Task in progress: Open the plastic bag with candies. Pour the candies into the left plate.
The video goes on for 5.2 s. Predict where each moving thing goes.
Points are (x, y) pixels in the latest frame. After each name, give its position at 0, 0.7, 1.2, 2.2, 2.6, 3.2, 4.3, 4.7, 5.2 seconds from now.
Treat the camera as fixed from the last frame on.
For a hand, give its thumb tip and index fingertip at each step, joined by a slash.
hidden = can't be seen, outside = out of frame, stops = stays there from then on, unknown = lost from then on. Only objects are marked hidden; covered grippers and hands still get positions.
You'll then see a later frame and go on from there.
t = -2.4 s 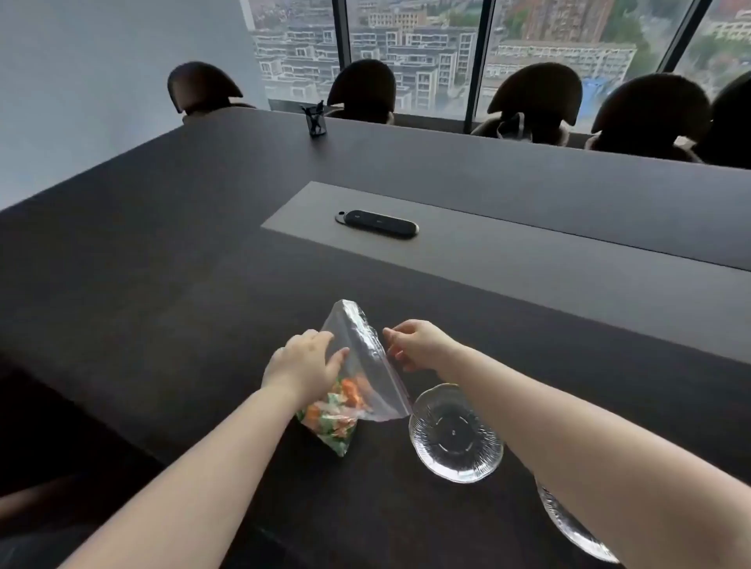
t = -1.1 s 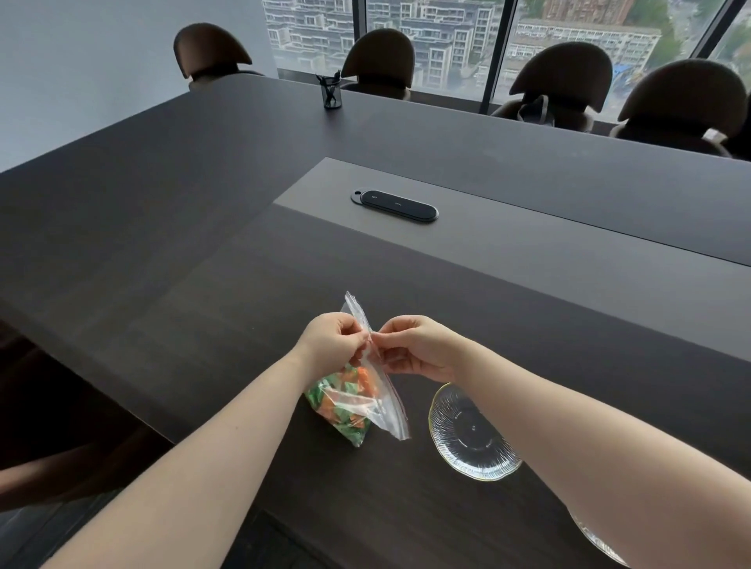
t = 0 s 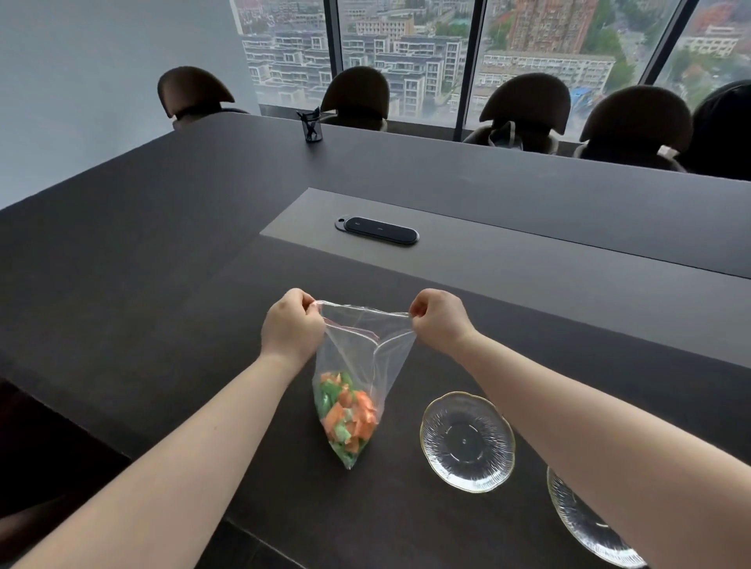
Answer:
clear plastic zip bag: (357, 378) (480, 301) (521, 337) (513, 390) (514, 400) (512, 407) (519, 387) (539, 388) (550, 391)
orange and green wrapped candies: (346, 418) (426, 355) (489, 390) (527, 399) (507, 405) (476, 422) (459, 431) (451, 439) (446, 445)
left hand: (311, 302)/(314, 311) (441, 217)/(457, 217) (464, 245)/(477, 244) (442, 366)/(445, 365) (461, 396)/(454, 388) (459, 405)/(462, 404) (455, 391)/(465, 397) (476, 381)/(481, 383) (490, 372)/(489, 374)
right hand: (425, 316)/(412, 317) (500, 335)/(481, 346) (519, 364)/(507, 365) (565, 355)/(577, 361) (552, 359)/(574, 366) (535, 357)/(563, 362) (550, 338)/(583, 342) (582, 347)/(611, 356) (599, 373)/(618, 375)

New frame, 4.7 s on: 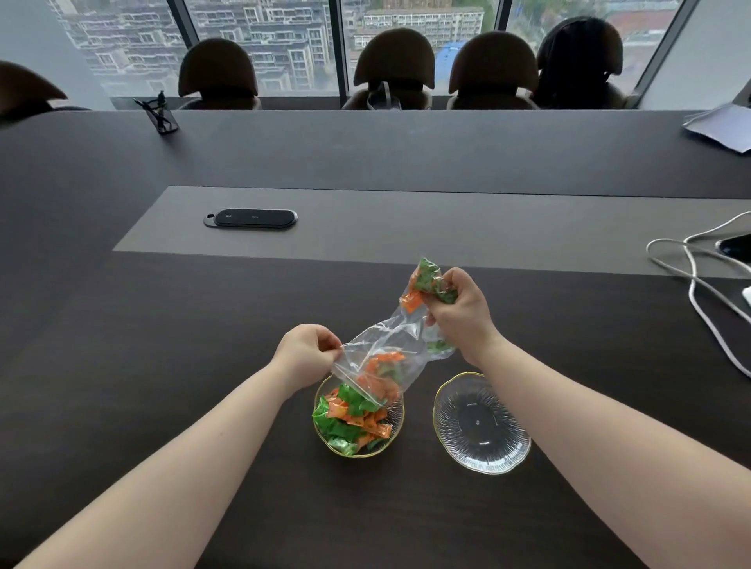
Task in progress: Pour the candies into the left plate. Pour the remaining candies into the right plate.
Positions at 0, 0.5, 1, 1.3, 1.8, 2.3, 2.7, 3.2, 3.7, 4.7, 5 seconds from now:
clear plastic zip bag: (393, 343) (404, 344) (415, 349) (435, 352) (519, 366) (553, 386) (542, 375) (531, 372) (537, 379) (530, 387) (522, 382)
left hand: (339, 352)/(343, 353) (344, 340)/(346, 342) (353, 334)/(354, 337) (375, 328)/(376, 331) (461, 338)/(461, 338) (486, 369)/(486, 368) (476, 382)/(475, 382) (463, 410)/(457, 393) (521, 310)/(518, 307) (490, 322)/(480, 319) (472, 304)/(466, 304)
right hand: (423, 294)/(442, 296) (445, 314)/(456, 311) (460, 322)/(473, 318) (480, 317)/(495, 314) (562, 331)/(579, 332) (575, 340)/(602, 346) (543, 332)/(564, 305) (532, 340)/(545, 296) (521, 363)/(516, 294) (570, 370)/(579, 356) (557, 366)/(571, 341)

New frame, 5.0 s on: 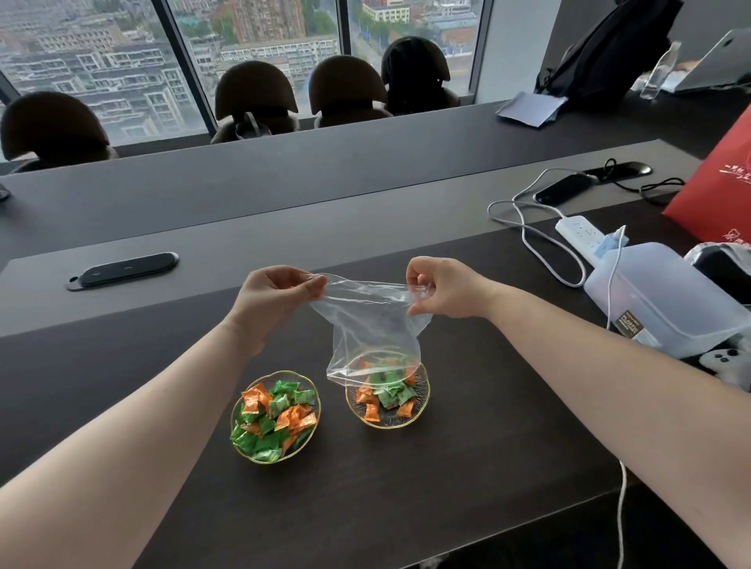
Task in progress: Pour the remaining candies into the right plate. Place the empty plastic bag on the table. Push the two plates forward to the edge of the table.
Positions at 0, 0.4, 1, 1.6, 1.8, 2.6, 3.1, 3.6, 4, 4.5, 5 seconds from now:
clear plastic zip bag: (373, 328) (335, 316) (183, 364) (167, 397) (181, 414) (153, 405) (153, 405) (153, 405) (153, 405) (153, 405) hidden
gold-rimmed glass plate: (275, 417) (275, 417) (275, 417) (275, 417) (275, 417) (275, 417) (278, 419) (295, 383) (317, 303) (327, 241) (332, 231)
gold-rimmed glass plate: (387, 389) (387, 389) (387, 389) (387, 389) (387, 389) (387, 389) (387, 385) (388, 354) (404, 274) (408, 227) (406, 217)
orange and green wrapped candies: (273, 419) (273, 419) (273, 419) (273, 419) (273, 419) (273, 419) (276, 422) (294, 386) (315, 306) (326, 243) (332, 233)
left hand: (325, 280)/(321, 283) (257, 268)/(259, 272) (35, 290)/(26, 302) (73, 358)/(39, 340) (96, 366)/(72, 343) (218, 357)/(222, 346) (234, 400)/(239, 384) (253, 382)/(264, 379) (287, 310)/(289, 308) (305, 257)/(307, 253) (315, 247)/(315, 246)
right hand: (410, 312)/(412, 289) (355, 298)/(356, 277) (164, 314)/(173, 304) (162, 349)/(165, 338) (175, 350)/(184, 322) (310, 336)/(311, 326) (417, 360)/(412, 353) (426, 339)/(416, 339) (440, 279)/(435, 275) (433, 243)/(431, 240) (427, 236)/(428, 232)

